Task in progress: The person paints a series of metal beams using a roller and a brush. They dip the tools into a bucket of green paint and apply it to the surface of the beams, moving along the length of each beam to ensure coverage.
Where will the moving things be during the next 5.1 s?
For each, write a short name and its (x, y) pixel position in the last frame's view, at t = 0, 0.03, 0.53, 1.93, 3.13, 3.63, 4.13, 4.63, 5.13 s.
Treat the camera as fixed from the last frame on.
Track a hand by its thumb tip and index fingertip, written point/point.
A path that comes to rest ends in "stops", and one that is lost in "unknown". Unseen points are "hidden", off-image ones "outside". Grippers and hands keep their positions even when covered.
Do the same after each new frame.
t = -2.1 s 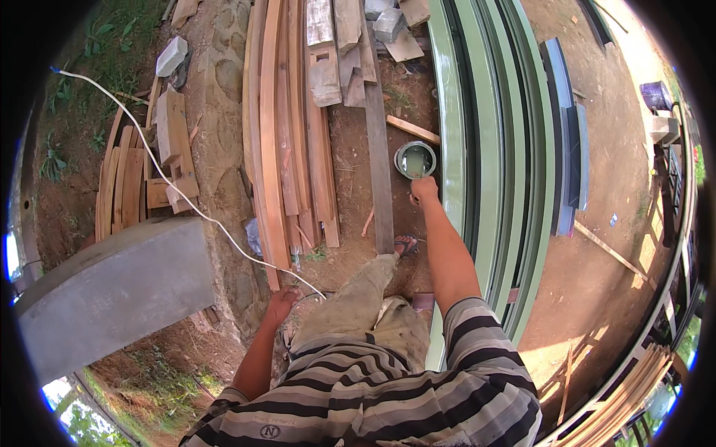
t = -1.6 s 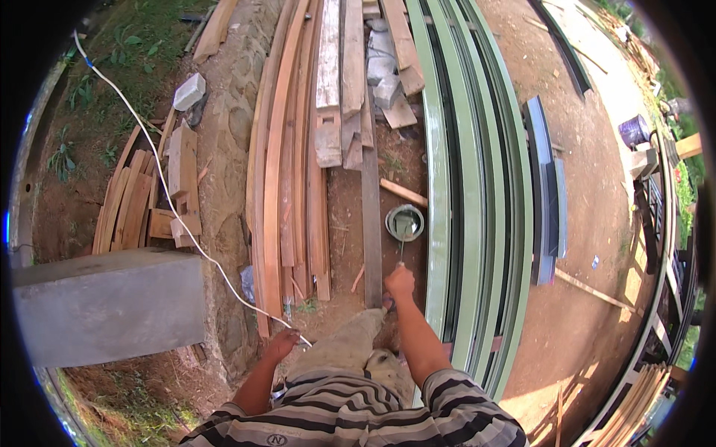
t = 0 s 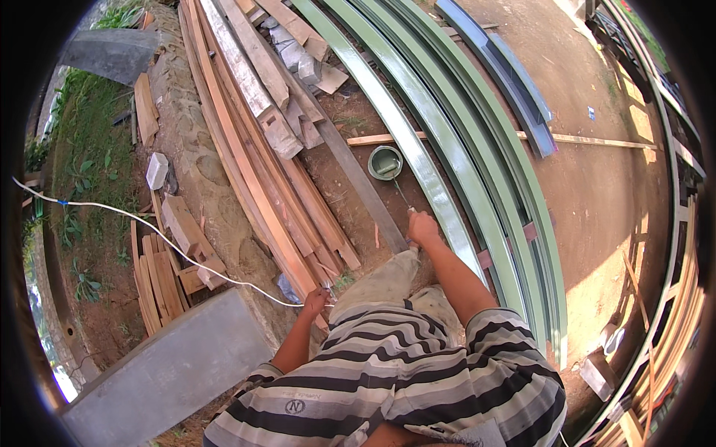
long-handled mini paint roller: (401, 193) (401, 193) (418, 202) (498, 395) (478, 364) (493, 372) (501, 335) (522, 329) (535, 330)
left hand: (328, 288)/(331, 292) (328, 287)/(331, 291) (334, 259)/(333, 261) (444, 263)/(438, 259) (450, 179)/(444, 176) (445, 194)/(440, 191) (445, 187)/(440, 186) (459, 183)/(453, 179) (429, 194)/(423, 191)
right hand: (411, 220)/(415, 219) (411, 219)/(415, 219) (433, 244)/(431, 231) (481, 417)/(486, 412) (452, 377)/(458, 372) (481, 375)/(476, 376) (500, 321)/(498, 320) (542, 318)/(536, 315) (558, 313)/(537, 322)

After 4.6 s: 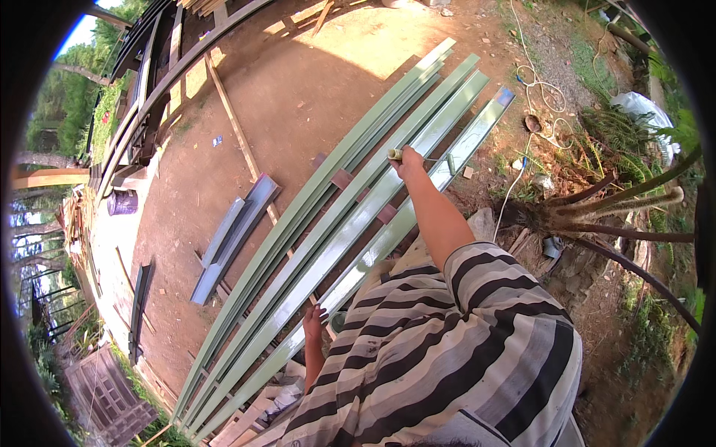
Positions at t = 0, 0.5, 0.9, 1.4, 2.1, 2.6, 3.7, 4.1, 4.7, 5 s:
long-handled mini paint roller: (426, 160) (423, 135) (449, 112) (481, 90) (497, 87) (524, 120) (528, 114) (527, 111) (536, 100) (533, 105)
left hand: (317, 306)/(319, 305) (335, 329)/(336, 328) (387, 271)/(382, 270) (383, 270)/(380, 271) (399, 274)/(393, 274) (396, 262)/(390, 263) (397, 247)/(393, 251) stops
right hand: (403, 145)/(404, 149) (390, 123)/(415, 136) (420, 106)/(442, 116) (459, 83)/(471, 92) (481, 90)/(489, 95) (527, 141)/(527, 137) (539, 131)/(535, 132) (534, 128)/(531, 131) (546, 114)/(542, 115) (543, 121)/(538, 121)

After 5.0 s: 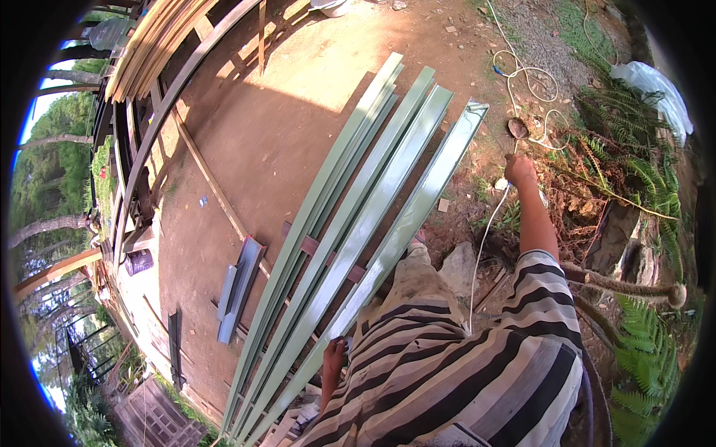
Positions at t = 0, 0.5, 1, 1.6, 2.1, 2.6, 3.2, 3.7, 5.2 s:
long-handled mini paint roller: (499, 137) (488, 163) (489, 161) (496, 137) (495, 137) (499, 143) (477, 167) (464, 189) (481, 150)
right hand: (512, 160)/(507, 158) (507, 191)/(504, 187) (493, 191)/(491, 189) (504, 153)/(507, 144) (506, 157)/(504, 152) (507, 167)/(508, 159) (484, 195)/(482, 185) (464, 228)/(465, 215) (477, 173)/(480, 166)

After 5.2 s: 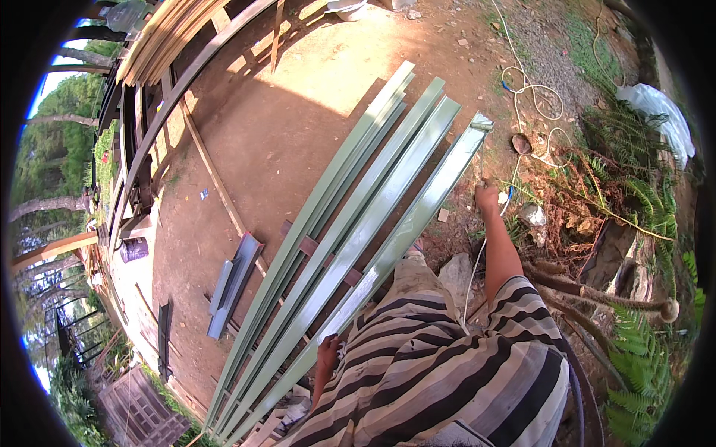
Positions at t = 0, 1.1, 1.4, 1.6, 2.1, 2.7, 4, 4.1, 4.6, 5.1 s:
long-handled mini paint roller: (483, 162) (461, 186) (439, 241) (427, 259) (445, 215) (440, 227) (476, 195) (483, 185) (437, 296) (440, 299)
left hand: (338, 337)/(337, 333) (342, 339)/(342, 336) (357, 334)/(358, 330) (361, 340)/(360, 334) (375, 349)/(367, 337) (381, 337)/(372, 329) (381, 338)/(373, 336) (379, 338)/(372, 335) (372, 347)/(367, 341) (381, 353)/(375, 348)
right hand: (479, 184)/(482, 178) (454, 226)/(457, 210) (443, 290)/(443, 270) (432, 305)/(433, 286) (439, 248)/(446, 235) (430, 268)/(438, 252) (474, 236)/(481, 224) (484, 212)/(489, 201) (438, 343)/(441, 328) (446, 342)/(447, 328)

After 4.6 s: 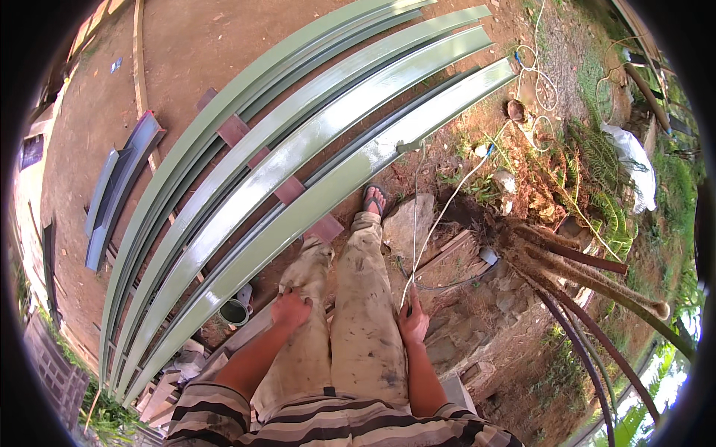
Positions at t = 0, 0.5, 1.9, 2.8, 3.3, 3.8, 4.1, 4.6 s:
long-handled mini paint roller: (415, 240) (414, 244) (375, 262) (378, 229) (272, 287) (263, 284) (256, 290) (249, 291)
left hand: (308, 301)/(297, 290) (318, 312)/(306, 301) (354, 330)/(342, 320) (342, 324)/(332, 316) (325, 318)/(319, 310) (313, 310)/(308, 305) (315, 310)/(310, 307) (329, 314)/(320, 309)
right hand: (408, 306)/(415, 285) (414, 305)/(418, 286) (425, 296)/(416, 284) (437, 226)/(418, 222) (329, 268)/(302, 268) (315, 262)/(291, 263) (310, 268)/(286, 268) (312, 282)/(282, 280)

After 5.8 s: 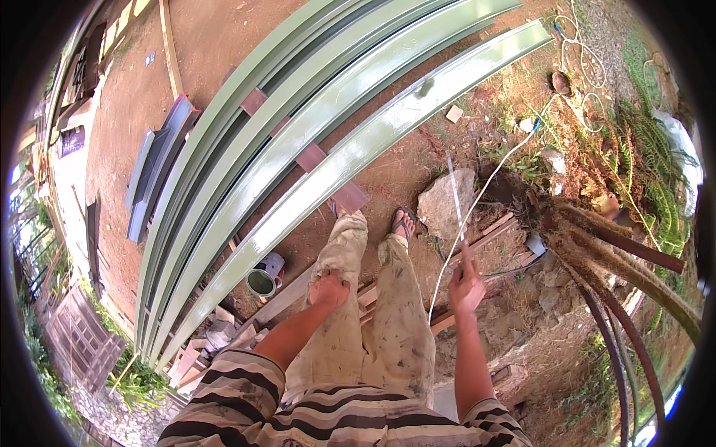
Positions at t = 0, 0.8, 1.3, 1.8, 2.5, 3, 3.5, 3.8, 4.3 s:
long-handled mini paint roller: (453, 184) (395, 163) (415, 151) (392, 171) (457, 115) (543, 62) (560, 81) (541, 105) (467, 174)
left hand: (345, 283)/(335, 274) (329, 279)/(322, 267) (330, 276)/(322, 263) (328, 263)/(318, 254) (333, 238)/(325, 231) (345, 242)/(337, 239) (344, 240)/(336, 237) (329, 232)/(321, 232) (331, 275)/(330, 269)
right hand: (460, 268)/(467, 243) (365, 234)/(384, 213) (385, 220)/(407, 195) (365, 243)/(385, 217) (429, 182)/(452, 157) (528, 85)/(535, 81) (564, 117)/(562, 109) (559, 158)/(553, 144) (523, 226)/(508, 204)

